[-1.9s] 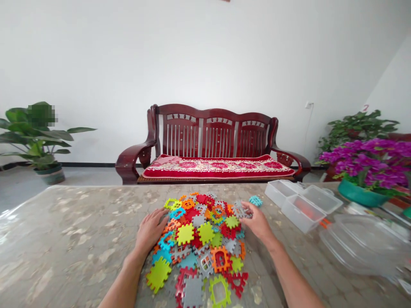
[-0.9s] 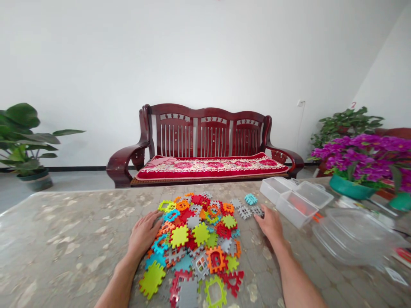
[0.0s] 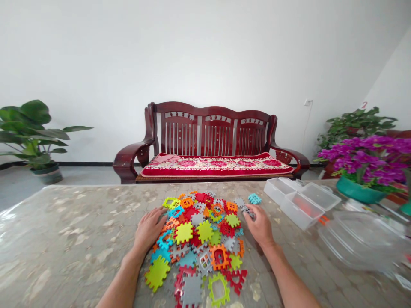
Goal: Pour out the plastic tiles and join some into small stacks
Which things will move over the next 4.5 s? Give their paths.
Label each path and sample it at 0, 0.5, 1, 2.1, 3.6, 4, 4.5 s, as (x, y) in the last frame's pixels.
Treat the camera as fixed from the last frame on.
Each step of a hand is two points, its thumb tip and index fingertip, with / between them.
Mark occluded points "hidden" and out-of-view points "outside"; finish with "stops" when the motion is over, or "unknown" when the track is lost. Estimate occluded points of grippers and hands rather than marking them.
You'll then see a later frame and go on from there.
gray cutout tile: hidden hidden (218, 201) (215, 201) (247, 207) stops
right hand: (246, 213)/(245, 206) (232, 210)/(227, 208) (224, 205)/(217, 201) (214, 208)/(218, 200) (255, 208)/(250, 205) (248, 214)/(252, 202) (247, 214)/(249, 204)

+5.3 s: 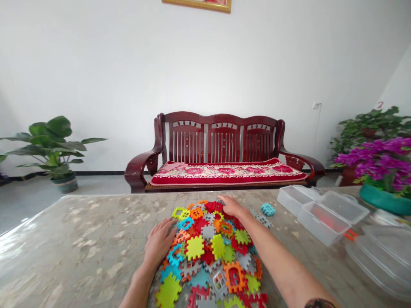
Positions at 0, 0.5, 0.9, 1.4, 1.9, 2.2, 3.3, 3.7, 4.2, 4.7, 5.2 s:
gray cutout tile: hidden (230, 213) (234, 219) (250, 212) (262, 220) (262, 219) (262, 224) stops
gray frame tile: hidden hidden hidden hidden hidden hidden hidden hidden (212, 260) (222, 240) (222, 239)
right hand: (227, 209)/(217, 198) (238, 212)/(230, 211) (238, 223)/(234, 211) (250, 218)/(246, 202) (270, 229)/(260, 210) (262, 227)/(261, 210) (232, 266)/(232, 255) (217, 275)/(213, 270) (220, 256)/(217, 259) (237, 247)/(226, 239) (228, 250)/(224, 230)

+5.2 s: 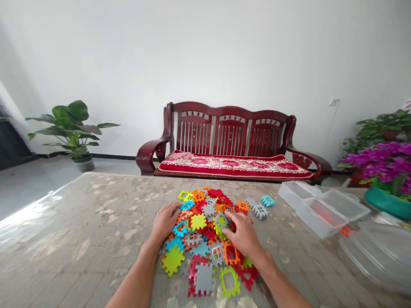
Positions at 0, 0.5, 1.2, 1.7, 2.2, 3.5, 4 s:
gray frame tile: (222, 221) (253, 199) (251, 201) (250, 201) (259, 204) (252, 190) (247, 195)
right hand: (226, 230)/(224, 213) (255, 200)/(259, 192) (249, 200)/(251, 195) (254, 203)/(252, 197) (263, 209)/(261, 197) (253, 196)/(255, 189) (249, 202)/(251, 195)

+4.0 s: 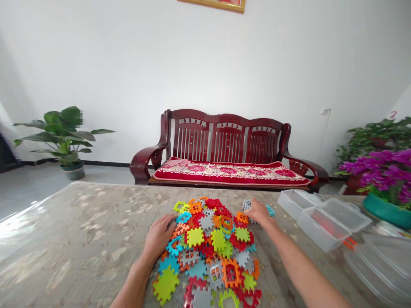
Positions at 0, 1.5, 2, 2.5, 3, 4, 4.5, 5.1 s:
solid gray tile: (206, 222) (206, 222) (206, 222) (206, 222) (206, 222) (240, 216) (253, 219) (255, 221)
right hand: (248, 212)/(250, 205) (246, 207)/(247, 200) (246, 206)/(249, 198) (255, 226)/(257, 215) (249, 227)/(244, 219) (241, 224)/(241, 207) (255, 223)/(259, 209) (256, 225)/(260, 213)

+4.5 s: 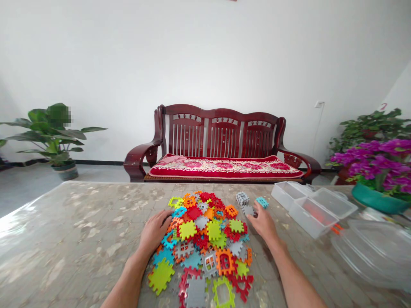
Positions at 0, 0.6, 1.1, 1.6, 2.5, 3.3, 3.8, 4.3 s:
solid gray tile: hidden hidden hidden hidden (212, 213) (221, 215) (242, 197) (242, 198)
right hand: (249, 214)/(253, 201) (250, 217)/(254, 205) (247, 214)/(249, 206) (217, 230)/(216, 215) (214, 215)/(210, 214) (227, 224)/(220, 208) (244, 202)/(249, 197) (245, 201)/(247, 195)

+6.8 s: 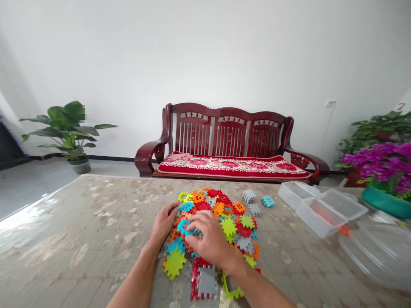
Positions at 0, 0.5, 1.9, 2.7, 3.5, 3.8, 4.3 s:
blue arch frame tile: (187, 228) (272, 209) stops
blue round-hole tile: (186, 207) (186, 207) (186, 207) (184, 207) (209, 209) (209, 210) (211, 213)
left hand: (176, 209)/(180, 204) (177, 211)/(179, 205) (177, 211)/(180, 206) (185, 213)/(184, 202) (169, 203)/(171, 196) (172, 211)/(175, 205) (182, 208)/(185, 206)
right hand: (187, 235)/(185, 233) (273, 215)/(273, 213) (268, 209)/(271, 203) (274, 209)/(270, 203) (251, 210)/(246, 205) (219, 214)/(205, 200) (216, 222)/(205, 208)

